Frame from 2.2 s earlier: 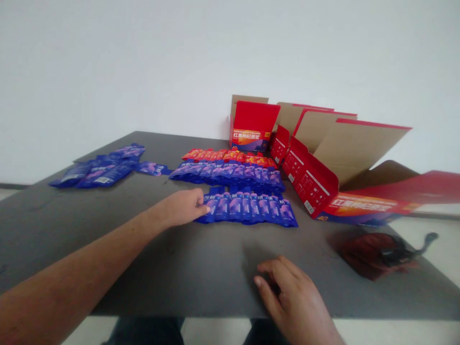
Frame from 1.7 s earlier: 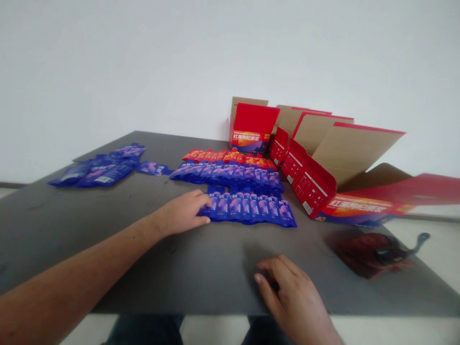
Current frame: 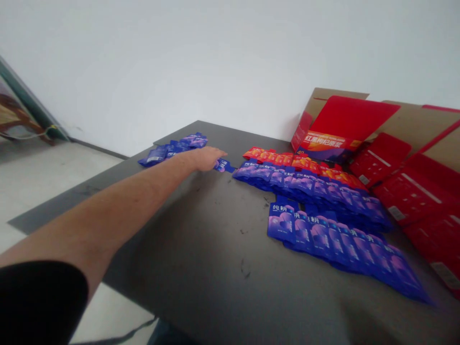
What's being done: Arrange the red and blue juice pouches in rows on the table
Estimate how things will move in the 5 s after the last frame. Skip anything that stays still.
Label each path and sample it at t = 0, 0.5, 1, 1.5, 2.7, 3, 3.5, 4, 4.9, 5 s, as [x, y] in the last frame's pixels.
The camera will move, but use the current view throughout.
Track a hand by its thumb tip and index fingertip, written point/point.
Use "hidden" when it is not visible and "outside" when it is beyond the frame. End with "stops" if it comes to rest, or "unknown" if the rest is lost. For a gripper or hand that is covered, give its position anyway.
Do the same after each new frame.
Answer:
blue juice pouch: [222, 166] [213, 181] [280, 229] [280, 225] stops
blue juice pouch: hidden hidden hidden hidden [196, 161] [234, 193] [278, 231] [273, 226] stops
left hand: [216, 164]/[224, 156] [211, 172]/[211, 172] [263, 210]/[260, 212] [265, 208]/[255, 216] [192, 162]/[187, 162] [216, 179]/[213, 179] [250, 208]/[246, 213] [240, 201]/[233, 204] [211, 167]/[209, 167] [208, 171]/[207, 173]

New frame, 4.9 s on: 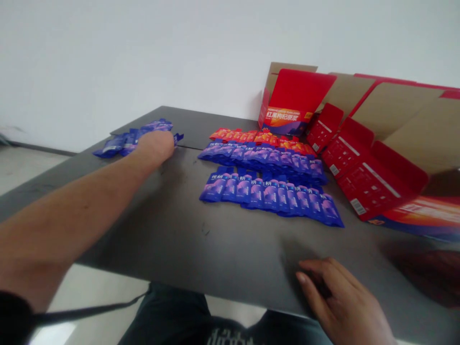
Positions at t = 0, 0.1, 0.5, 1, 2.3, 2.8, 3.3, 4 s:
blue juice pouch: [175, 141] [176, 154] [192, 169] [204, 183] [204, 181] stops
blue juice pouch: hidden hidden [136, 149] [136, 149] [136, 149] [142, 144] [158, 160] [194, 179]
left hand: [173, 149]/[171, 150] [170, 154]/[169, 156] [184, 170]/[185, 166] [206, 195]/[202, 180] [201, 191]/[199, 174] [144, 151]/[137, 144] [155, 154]/[152, 157] [196, 175]/[185, 180]

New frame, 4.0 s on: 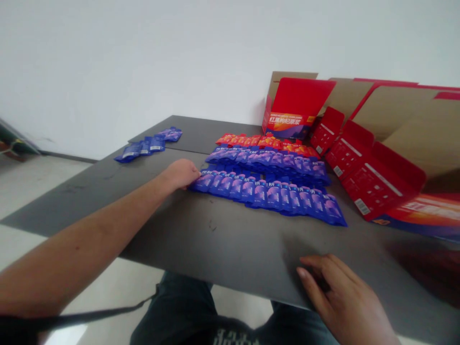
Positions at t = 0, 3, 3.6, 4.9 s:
blue juice pouch: hidden [141, 188] [211, 229] [266, 195]
left hand: [204, 177]/[194, 182] [145, 178]/[163, 175] [215, 210]/[228, 195] [162, 196]/[164, 188]
right hand: [302, 270]/[301, 266] [302, 270]/[304, 260] [217, 231]/[223, 229] [289, 204]/[292, 200]

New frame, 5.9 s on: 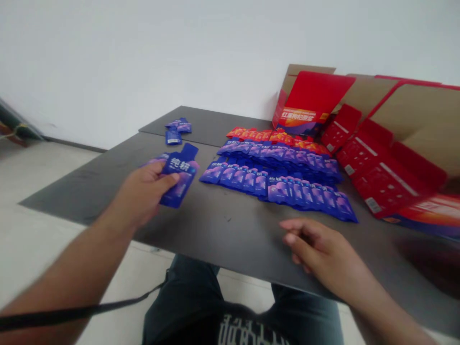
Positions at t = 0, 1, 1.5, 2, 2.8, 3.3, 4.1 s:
blue juice pouch: [186, 173] [299, 191] stops
blue juice pouch: [155, 162] [155, 162] [156, 160] [157, 159] [239, 179] [252, 182] [254, 183]
right hand: [282, 236]/[279, 229] [300, 185]/[310, 191] [327, 214]/[329, 219] [348, 236]/[347, 234] [351, 240]/[347, 235] [354, 241]/[347, 235] [282, 204]/[276, 187]

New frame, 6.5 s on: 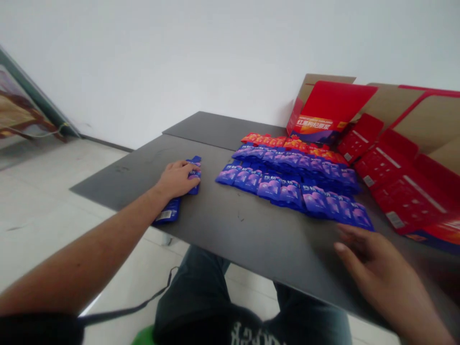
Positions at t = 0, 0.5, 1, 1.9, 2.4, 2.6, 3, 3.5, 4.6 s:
blue juice pouch: [169, 211] [193, 209] [189, 209] [263, 210] [298, 243] [316, 214] [306, 190] [303, 196] [303, 196]
blue juice pouch: [193, 185] [203, 183] [202, 180] [207, 182] [207, 182] [207, 182] [207, 182] [207, 182] [204, 180]
blue juice pouch: [194, 163] [186, 165] [187, 165] [188, 176] stops
left hand: [198, 178]/[199, 170] [203, 170]/[196, 167] [199, 170]/[192, 165] [278, 214]/[275, 209] [314, 251]/[297, 245] [297, 240]/[284, 238] [283, 236]/[277, 240] [280, 241]/[275, 246] [206, 190]/[207, 168]
right hand: [331, 243]/[333, 231] [188, 226]/[198, 200] [195, 209]/[197, 205] [264, 243]/[263, 235] [305, 242]/[313, 254] [319, 215]/[329, 225] [307, 185]/[318, 192] [325, 203]/[329, 202] [326, 251]/[323, 251]

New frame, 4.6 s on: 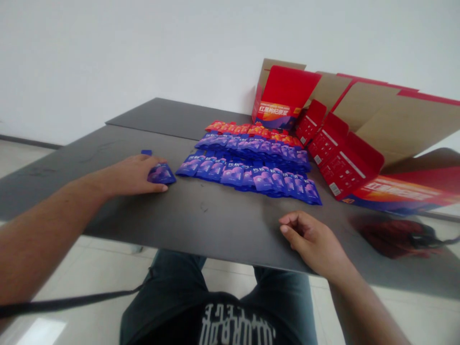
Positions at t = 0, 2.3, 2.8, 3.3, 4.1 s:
blue juice pouch: hidden [170, 170] [193, 168] [219, 167] [215, 169]
left hand: [166, 186]/[165, 161] [174, 171]/[163, 155] unknown

